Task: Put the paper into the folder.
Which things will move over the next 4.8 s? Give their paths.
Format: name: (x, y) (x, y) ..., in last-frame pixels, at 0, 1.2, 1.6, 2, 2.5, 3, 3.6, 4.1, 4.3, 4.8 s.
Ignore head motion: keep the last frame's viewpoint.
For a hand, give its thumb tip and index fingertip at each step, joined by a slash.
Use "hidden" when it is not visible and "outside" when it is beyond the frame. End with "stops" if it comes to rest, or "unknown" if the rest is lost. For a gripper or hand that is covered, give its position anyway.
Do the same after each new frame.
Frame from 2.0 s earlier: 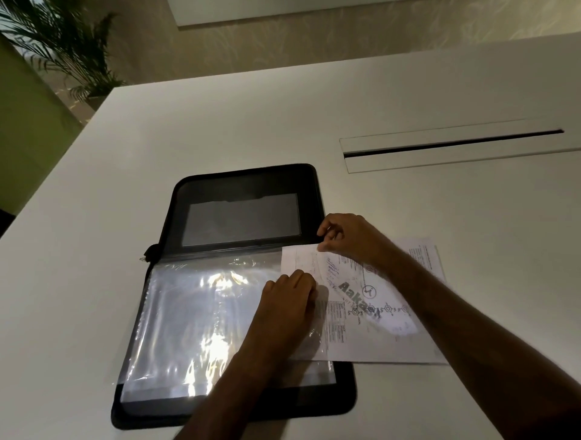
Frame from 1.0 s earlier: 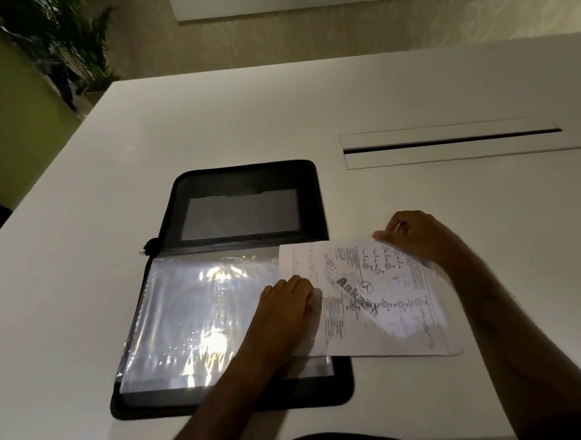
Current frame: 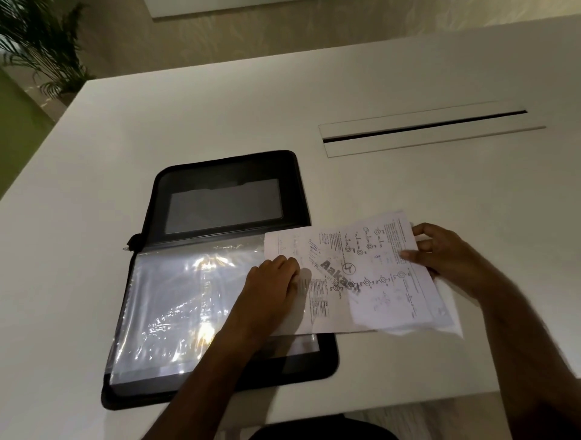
printed sheet of paper: (345, 277) (290, 283) (282, 281) (259, 285) (236, 288) (213, 292) stops
left hand: (298, 274)/(295, 281) (290, 271)/(292, 281) (294, 271)/(292, 280) (304, 269)/(293, 278) (297, 268)/(295, 271) (289, 263)/(288, 269) (290, 272)/(287, 278) (230, 283)/(213, 249) (204, 279)/(190, 249) (168, 280)/(159, 252)
right hand: (402, 253)/(402, 241) (350, 253)/(349, 248) (353, 263)/(353, 255) (331, 264)/(332, 257) (305, 266)/(305, 257) (297, 269)/(295, 277) (305, 259)/(301, 265) (216, 289)/(228, 243) (218, 294)/(241, 245) (256, 267)/(286, 226)

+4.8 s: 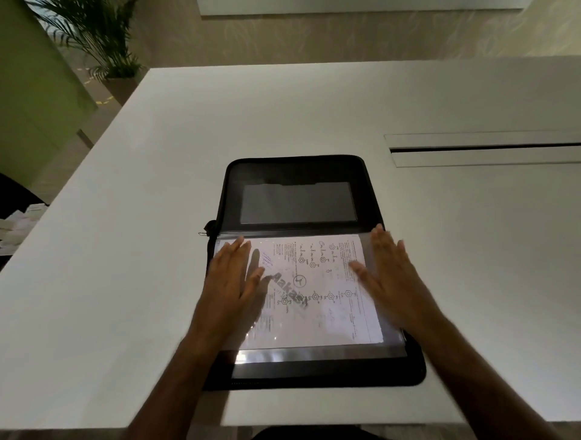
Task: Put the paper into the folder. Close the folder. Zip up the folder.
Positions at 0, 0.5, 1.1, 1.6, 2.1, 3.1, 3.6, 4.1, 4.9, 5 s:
maroon and black zip folder: (300, 294) (303, 289) (302, 281) (302, 248) (306, 258) (308, 266) (314, 269) stops
left hand: (261, 268)/(250, 240) (219, 197)/(211, 194) (215, 188)/(212, 178) (212, 162)/(211, 154) (203, 216)/(205, 203) (207, 208)/(207, 200) (214, 207)/(220, 204) (214, 208)/(216, 209) (209, 234)/(210, 236) (208, 239)/(209, 240)
right hand: (354, 265)/(372, 229) (366, 204)/(381, 201) (371, 190)/(369, 187) (382, 164)/(386, 157) (403, 211)/(400, 199) (301, 209)/(296, 206) (231, 203)/(226, 192) (231, 195)/(228, 199) stops

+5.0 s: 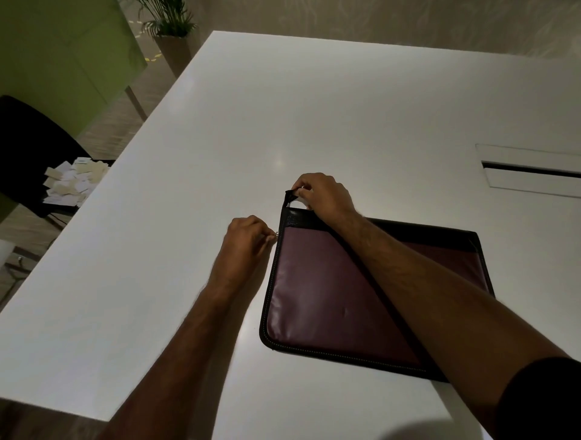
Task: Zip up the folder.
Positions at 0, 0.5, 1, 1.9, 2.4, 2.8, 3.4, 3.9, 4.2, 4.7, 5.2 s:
left hand: (271, 239)/(272, 241) (265, 271)/(266, 277) (253, 316)/(255, 322) (251, 344)/(253, 350) (252, 347)/(256, 345) (242, 343)/(248, 345) (255, 321)/(257, 321) (262, 325)/(272, 311) (258, 326)/(272, 311) (257, 338)/(269, 314) (264, 336)/(273, 312)
right hand: (299, 190)/(293, 194) (299, 190)/(294, 192) (299, 190)/(293, 192) (266, 310)/(264, 307) (260, 344)/(252, 325) (266, 354)/(262, 349) (268, 352)/(265, 350) (294, 368)/(293, 366) (317, 372)/(313, 373) (362, 388)/(352, 379) (416, 390)/(400, 387)

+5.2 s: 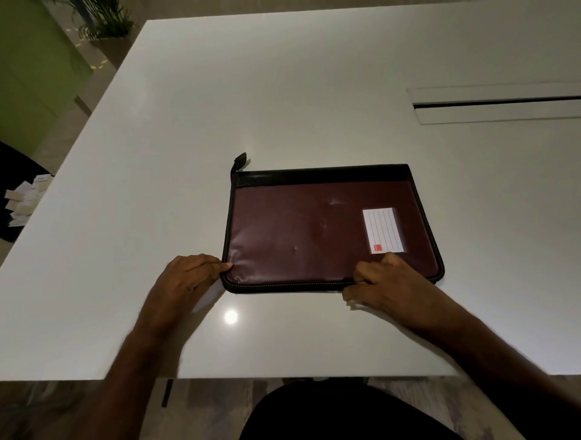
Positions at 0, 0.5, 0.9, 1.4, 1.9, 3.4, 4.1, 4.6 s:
left hand: (225, 282)/(231, 261) (222, 287)/(225, 266) (220, 281)/(227, 265) (346, 267)/(350, 256) (417, 283)/(422, 270) (416, 280)/(417, 277) (422, 277)/(420, 269) (346, 175)/(329, 160)
right hand: (361, 298)/(348, 299) (404, 295)/(393, 295) (448, 288)/(432, 288) (446, 296)/(434, 297) (443, 288)/(445, 277) (429, 182)/(440, 178) (427, 169)/(436, 166) (436, 231)/(448, 259)

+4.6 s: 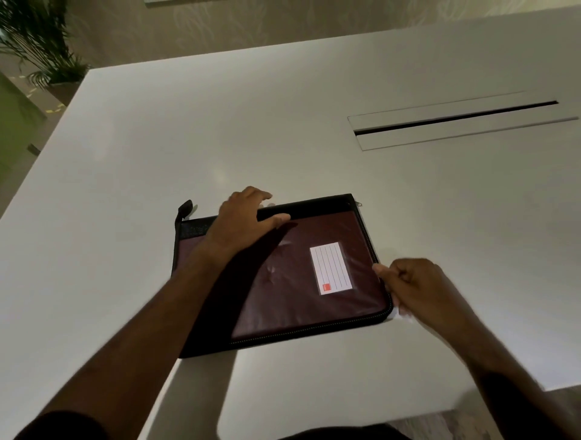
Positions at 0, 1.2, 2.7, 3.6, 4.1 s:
maroon and black zip folder: (274, 270) (280, 264) (262, 263) (106, 291) (93, 297)
left hand: (287, 216)/(272, 200) (261, 203)/(249, 201) (196, 238)/(200, 240) (40, 271)/(54, 272) (37, 277)/(37, 274)
right hand: (377, 266)/(392, 293) (368, 270)/(354, 288) (305, 228)/(315, 195) (157, 270)/(159, 228) (144, 277)/(139, 241)

